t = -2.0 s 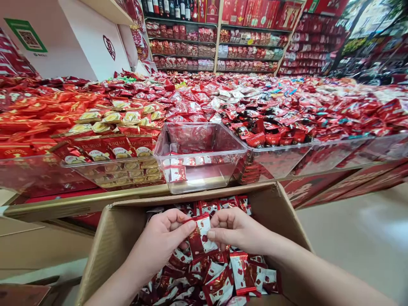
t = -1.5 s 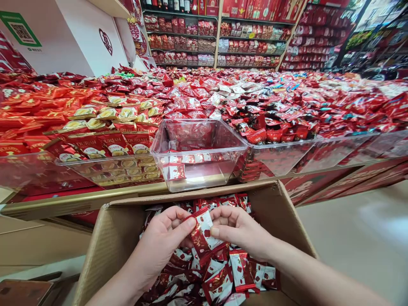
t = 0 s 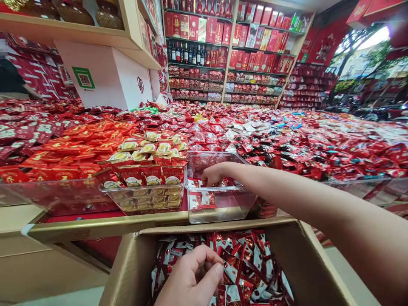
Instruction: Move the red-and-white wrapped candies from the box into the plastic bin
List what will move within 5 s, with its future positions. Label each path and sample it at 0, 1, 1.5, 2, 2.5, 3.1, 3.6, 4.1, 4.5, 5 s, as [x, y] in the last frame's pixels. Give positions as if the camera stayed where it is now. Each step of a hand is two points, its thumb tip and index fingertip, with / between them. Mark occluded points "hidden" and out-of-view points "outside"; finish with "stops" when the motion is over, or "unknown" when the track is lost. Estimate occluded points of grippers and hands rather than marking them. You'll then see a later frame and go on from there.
red-and-white wrapped candy: hidden hidden hidden hidden [227, 260] [226, 258] [219, 259] [216, 168] [219, 194] [220, 198]

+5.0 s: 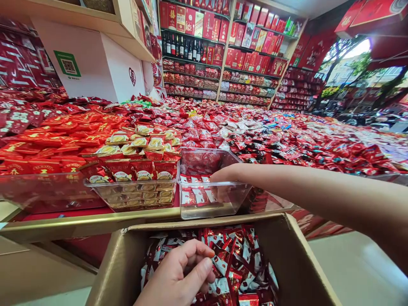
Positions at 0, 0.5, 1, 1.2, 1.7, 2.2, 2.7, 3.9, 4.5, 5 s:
red-and-white wrapped candy: hidden hidden hidden hidden [217, 257] [220, 265] [216, 252] [223, 173] [223, 193] [224, 193]
left hand: [215, 257]/[214, 262] [215, 264]/[216, 267] [197, 262]/[201, 266] outside/[189, 290] [220, 264]/[215, 272] [223, 251]/[224, 256] [223, 254]/[215, 234] [213, 250]/[210, 245] [218, 261]/[215, 261] [221, 265]/[219, 269]
right hand: [220, 208]/[218, 202] [219, 215]/[214, 210] [206, 197]/[200, 194] [205, 171]/[200, 170] [231, 261]/[228, 254] [236, 250]/[243, 267] [241, 246]/[231, 233] [227, 176]/[226, 176] [220, 197]/[221, 191] [210, 186]/[214, 189]

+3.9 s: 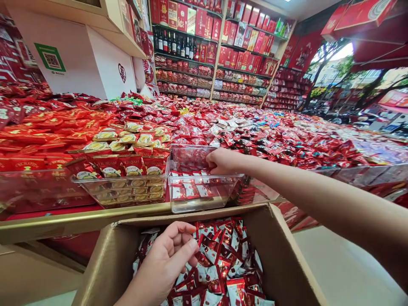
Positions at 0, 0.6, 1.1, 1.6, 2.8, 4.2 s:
red-and-white wrapped candy: [212, 168] [213, 188] stops
left hand: [198, 237]/[197, 234] [203, 247]/[201, 248] [206, 251]/[204, 255] [207, 257]/[206, 259] [200, 285]/[205, 289] [212, 249]/[201, 228]
right hand: [215, 171]/[214, 171] [209, 191]/[211, 186] [200, 181]/[204, 184] [211, 205]/[209, 203] [223, 239]/[214, 235] [217, 257]/[216, 250]

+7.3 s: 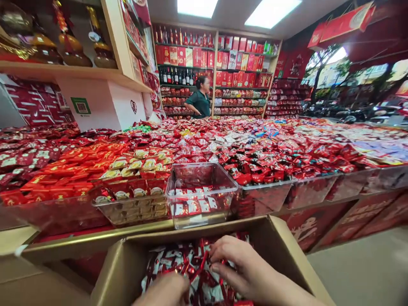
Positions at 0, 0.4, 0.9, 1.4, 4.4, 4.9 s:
red-and-white wrapped candy: hidden [212, 261] [211, 267] [208, 272] [191, 191] [192, 189]
left hand: [202, 288]/[200, 286] [201, 267]/[202, 251] [205, 254]/[212, 258] [205, 257]/[208, 253] unknown
right hand: [214, 265]/[210, 263] [216, 259]/[218, 261] [215, 253]/[223, 263] [212, 263]/[220, 266] [187, 193]/[184, 191] [186, 177]/[188, 179]

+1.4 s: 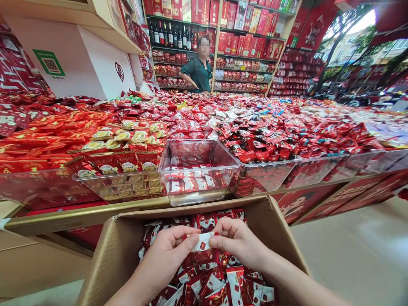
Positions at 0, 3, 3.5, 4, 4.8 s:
red-and-white wrapped candy: [203, 247] [187, 170] stops
red-and-white wrapped candy: hidden hidden hidden [205, 228] [203, 205]
right hand: [208, 240]/[216, 242] [182, 171]/[179, 169] [181, 154]/[183, 156] [212, 215]/[213, 222] [219, 195]/[219, 205]

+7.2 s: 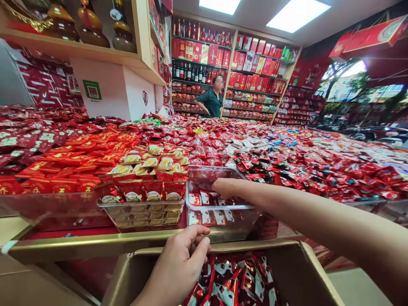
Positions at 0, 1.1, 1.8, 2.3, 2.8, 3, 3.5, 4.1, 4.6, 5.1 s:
red-and-white wrapped candy: hidden hidden hidden hidden hidden hidden hidden hidden [243, 281] [243, 292]
left hand: [210, 238]/[213, 232] [215, 239]/[213, 232] [215, 240]/[213, 231] [213, 239]/[213, 235] [214, 240]/[213, 235] [213, 240]/[213, 234] [220, 269]/[223, 273] [211, 292]/[206, 296] [243, 269]/[245, 270] [248, 269]/[253, 290]
right hand: [222, 198]/[218, 196] [206, 202]/[204, 194] [218, 202]/[215, 195] [214, 209]/[209, 194] [201, 205]/[197, 192] [204, 205]/[192, 196] [210, 180]/[208, 179] [247, 304]/outside [255, 271]/[257, 284] [254, 280]/[268, 299]

